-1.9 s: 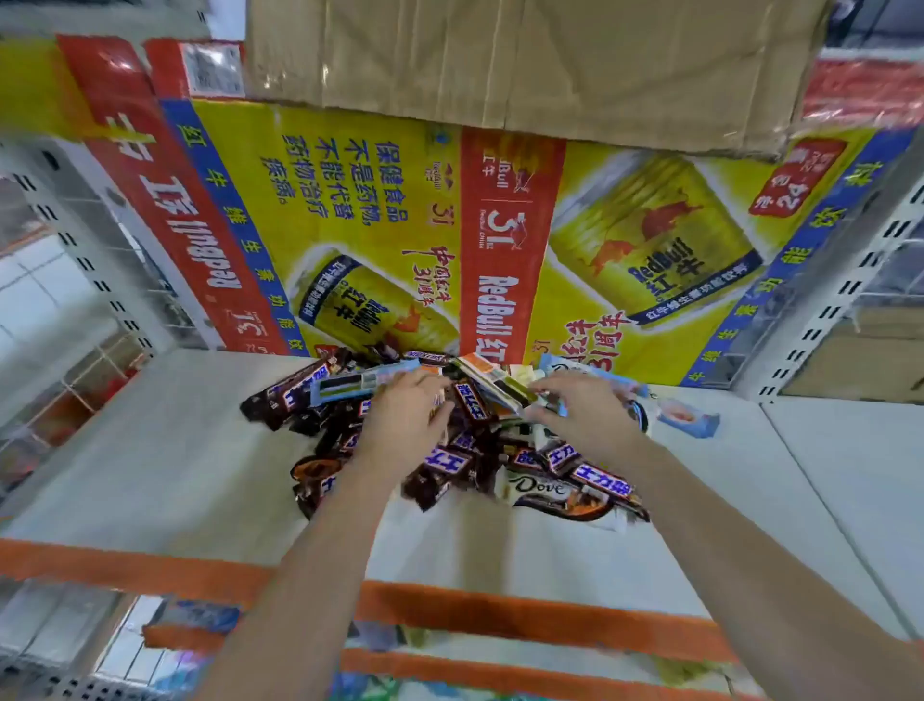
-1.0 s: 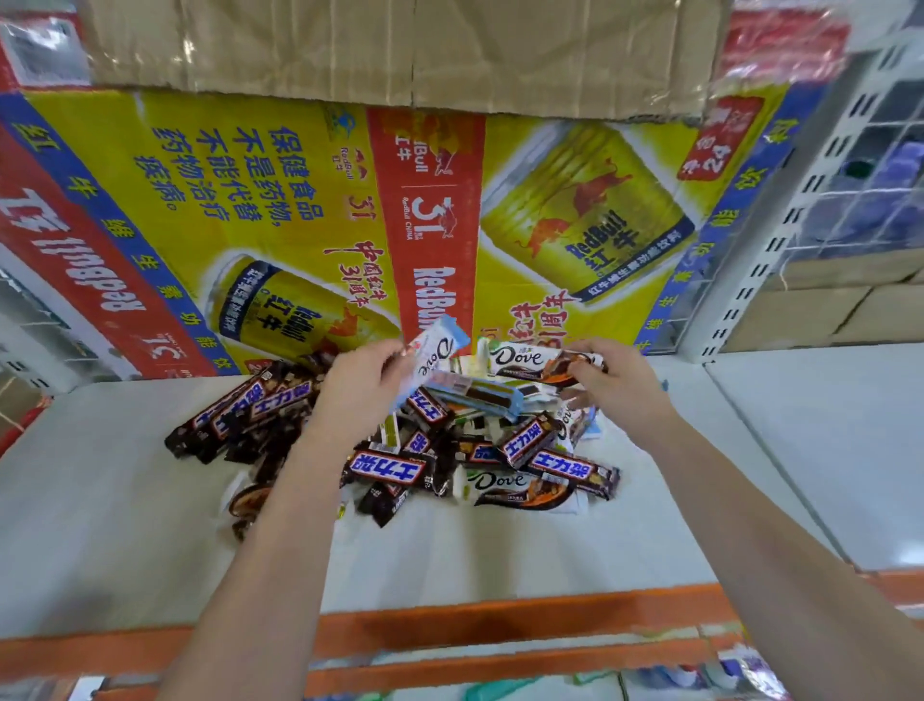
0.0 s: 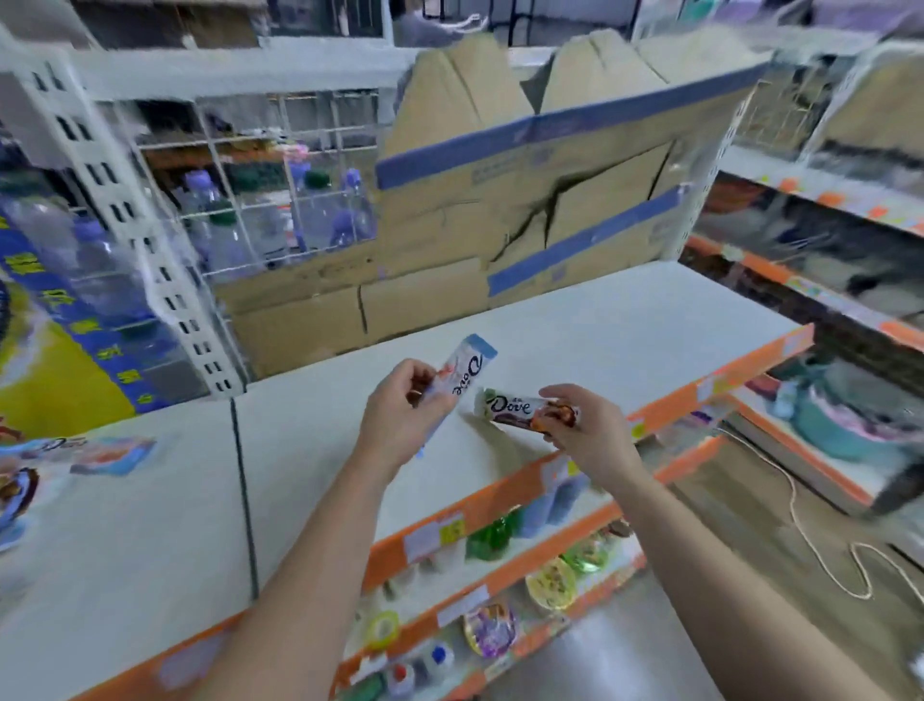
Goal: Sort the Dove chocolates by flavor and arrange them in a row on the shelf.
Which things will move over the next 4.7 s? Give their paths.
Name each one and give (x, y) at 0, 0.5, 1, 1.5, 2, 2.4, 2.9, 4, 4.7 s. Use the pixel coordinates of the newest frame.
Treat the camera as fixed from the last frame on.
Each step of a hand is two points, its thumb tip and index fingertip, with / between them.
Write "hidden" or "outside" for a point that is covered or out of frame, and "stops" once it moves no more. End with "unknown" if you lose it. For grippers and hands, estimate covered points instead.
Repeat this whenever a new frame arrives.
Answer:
light blue Dove bar: (456, 379) (493, 334) (452, 341) (442, 354) (398, 332) (401, 331) stops
white and brown Dove bar: (527, 411) (552, 351) (487, 313) (479, 307) stops
light blue Dove bar: (94, 454) (94, 454) (94, 454) (94, 454) (94, 454) (94, 454) (94, 454) (105, 439) (370, 350)
white Dove bar with blue swirl: hidden hidden hidden hidden hidden hidden (79, 459) outside (261, 389)
left hand: (456, 396)/(441, 390) (500, 336)/(491, 323) (459, 346)/(422, 317) (425, 352)/(419, 338) (384, 337)/(366, 332) (391, 335)/(360, 333) (327, 382)/(307, 378) outside (276, 402)/(267, 391)
right hand: (543, 419)/(539, 397) (571, 353)/(573, 347) (508, 312)/(500, 304) (502, 299)/(512, 294) (509, 332)/(508, 330) (510, 333)/(509, 330) (433, 352)/(424, 354) (114, 460)/(139, 444) (379, 353)/(382, 345)

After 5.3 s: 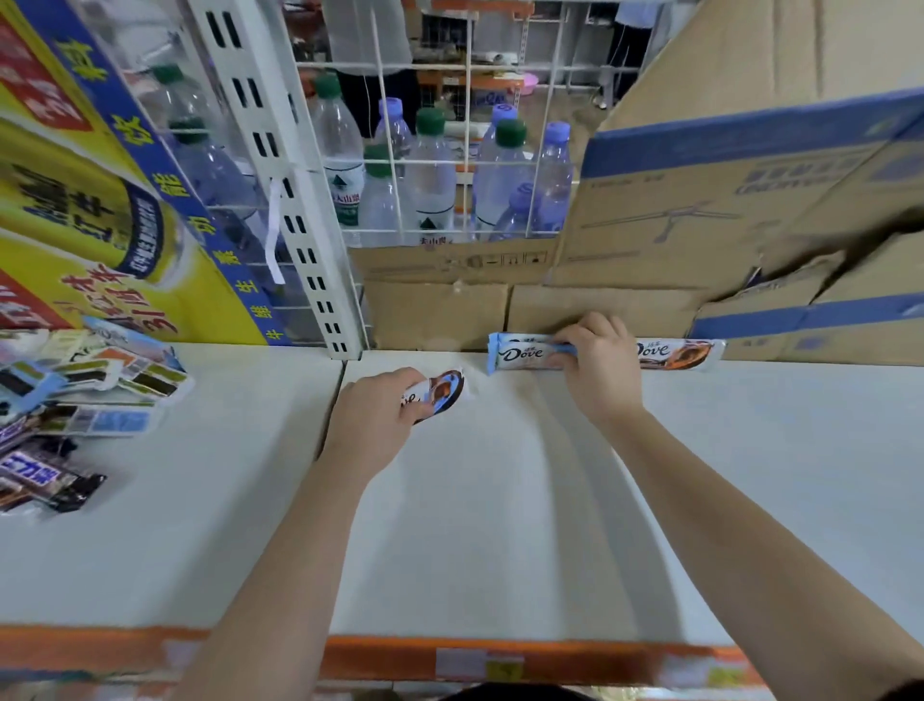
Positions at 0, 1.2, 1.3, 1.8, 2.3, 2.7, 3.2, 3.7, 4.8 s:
white Dove bar with blue swirl: (426, 395) (400, 376) (412, 361) (434, 351) (432, 354) (421, 323) (439, 360) (438, 348) (428, 346)
left hand: (428, 397)/(424, 382) (387, 373)/(374, 349) (397, 359)/(384, 343) (410, 351)/(401, 339) (411, 364)/(402, 353) (421, 312)/(420, 298) (442, 361)/(442, 344) (422, 352)/(426, 342) (2, 461)/(14, 445)
right hand: (555, 361)/(561, 345) (517, 409)/(506, 408) (516, 408)/(507, 409) (517, 407)/(508, 405) (518, 407)/(507, 406) (514, 415)/(506, 405) (519, 410)/(507, 406) (518, 408)/(506, 405) (132, 423)/(128, 414)

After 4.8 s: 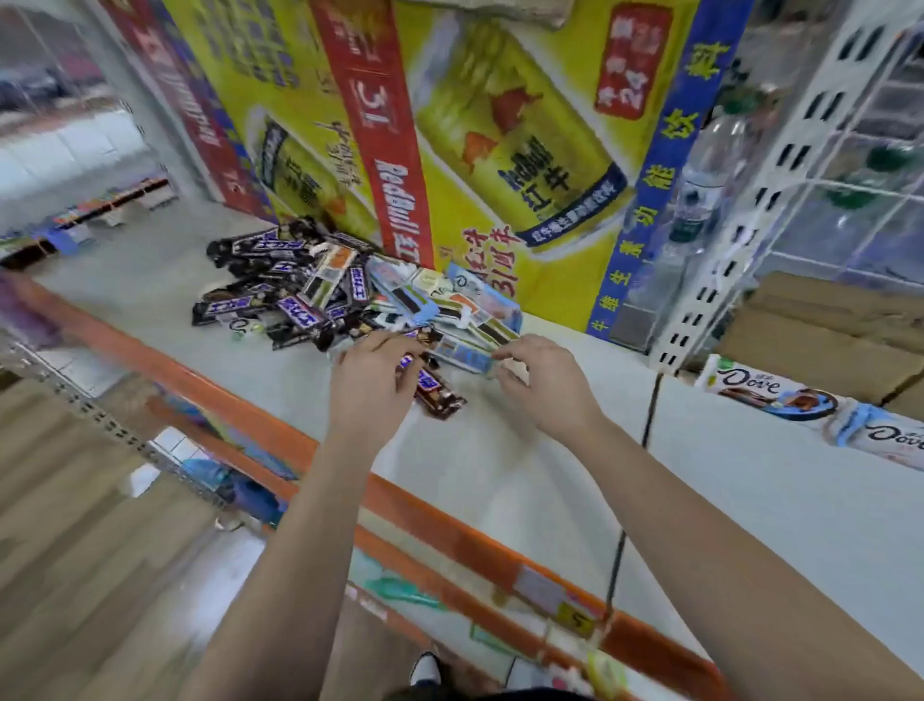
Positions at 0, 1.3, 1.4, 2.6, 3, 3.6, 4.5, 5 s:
white Dove bar with blue swirl: (462, 353) (568, 368) (616, 376) (758, 391) (757, 388) (766, 393) stops
light blue Dove bar: (403, 293) (489, 297) (522, 292) (617, 443) (658, 437) (904, 480) outside outside
left hand: (413, 362)/(419, 352) (486, 281)/(488, 286) (535, 288)/(527, 292) (633, 443)/(643, 400) (670, 425)/(676, 365) (888, 465)/(854, 439) outside/(890, 441) (781, 416)/(780, 403)
right hand: (500, 366)/(493, 357) (591, 375)/(596, 366) (640, 370)/(645, 367) (763, 399)/(745, 377) (767, 402)/(765, 383) outside outside (908, 506)/(892, 485)

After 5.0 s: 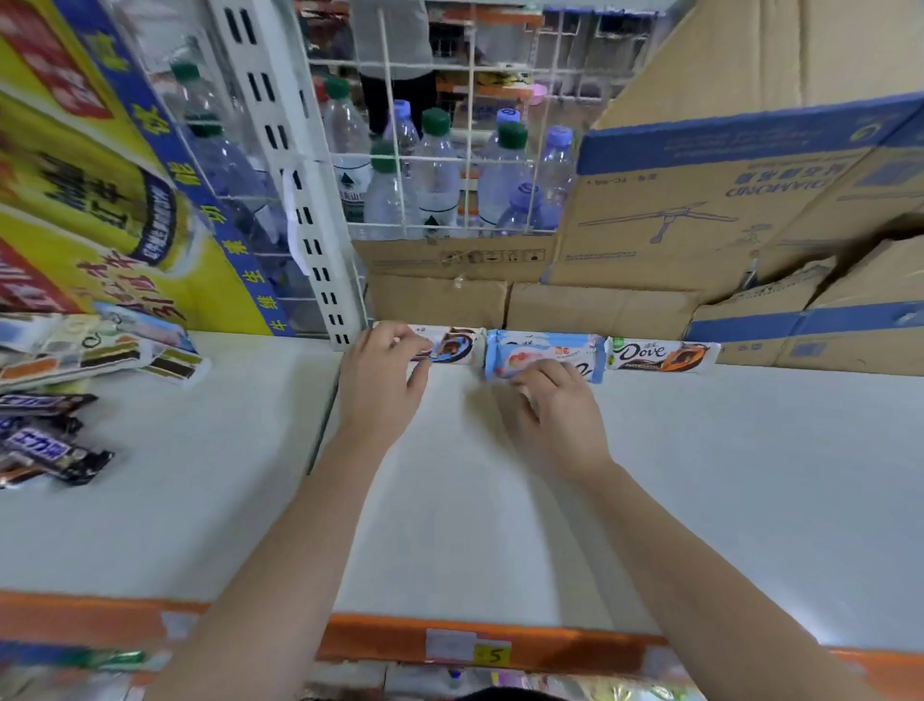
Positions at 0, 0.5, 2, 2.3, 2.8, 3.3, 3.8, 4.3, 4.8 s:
light blue Dove bar: (144, 327) (144, 327) (144, 327) (144, 327) (144, 327) (140, 327) (241, 343) (398, 376) (544, 373)
white and brown Dove bar: (79, 361) (79, 361) (79, 361) (79, 361) (79, 361) (105, 360) (168, 327) (290, 356) (414, 366)
left hand: (419, 362)/(421, 350) (400, 398)/(412, 378) (419, 407)/(420, 385) (381, 405)/(384, 380) (89, 403)/(98, 378) (51, 374)/(62, 347) (128, 328)/(127, 352) (282, 322)/(270, 337) (409, 341)/(394, 324)
right hand: (526, 400)/(514, 387) (519, 389)/(515, 365) (562, 362)/(570, 350) (503, 361)/(486, 343) (184, 365)/(185, 340) (143, 337)/(163, 345) (243, 349)/(258, 346) (402, 385)/(417, 373) (558, 381)/(559, 361)

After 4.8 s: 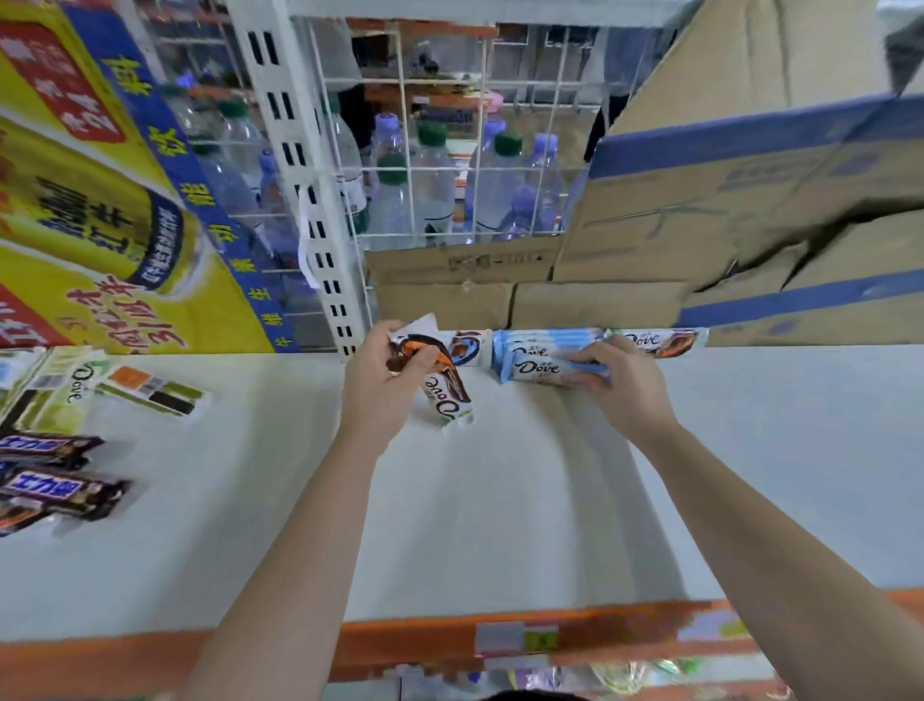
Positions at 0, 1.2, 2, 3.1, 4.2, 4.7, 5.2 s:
white and brown Dove bar: (433, 371) (445, 394) (671, 356) (654, 346) hidden hidden hidden
white and brown Dove bar: (152, 389) (152, 389) hidden hidden (116, 395) (138, 383) (187, 385)
pale yellow Dove bar: (65, 393) (65, 393) (65, 393) (65, 393) (65, 393) (66, 391) (107, 373)
left hand: (433, 347)/(415, 331) (441, 403)/(427, 369) (667, 374)/(675, 348) (652, 357)/(650, 336) (40, 451)/(56, 442) (37, 404)/(34, 383) (53, 384)/(74, 353)
right hand: (570, 375)/(569, 356) (583, 394)/(581, 380) (726, 431)/(717, 426) (737, 427)/(716, 424) (154, 439)/(163, 402) (186, 395)/(181, 374) (228, 395)/(244, 380)

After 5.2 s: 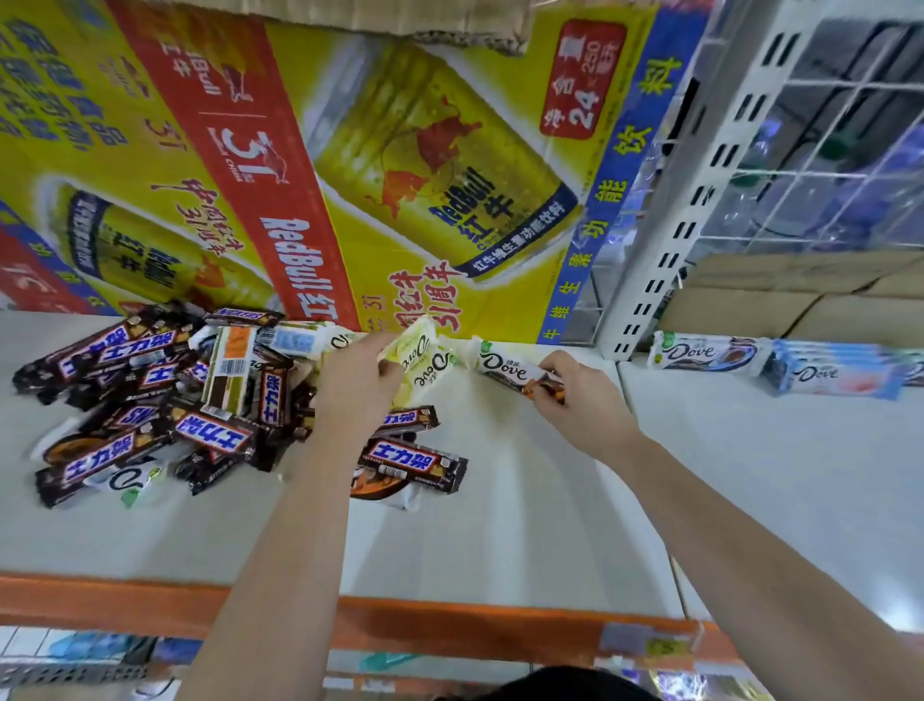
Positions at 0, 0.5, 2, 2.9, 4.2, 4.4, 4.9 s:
white and brown Dove bar: (517, 371) (701, 394) outside outside hidden hidden hidden
pale yellow Dove bar: (409, 351) (566, 390) (832, 421) (618, 354) (603, 351) stops
pale yellow Dove bar: (426, 376) (426, 376) (426, 376) (426, 376) (426, 376) (427, 380) (458, 380)
left hand: (391, 360)/(398, 331) (573, 417)/(568, 374) (856, 446)/(852, 415) (629, 357)/(635, 345) (455, 376)/(451, 367) (360, 372)/(355, 359) (374, 379)/(334, 354)
right hand: (535, 383)/(541, 370) (688, 405)/(689, 382) outside (750, 429)/(733, 422) (554, 397)/(540, 388) (468, 377)/(447, 353) (461, 406)/(479, 367)

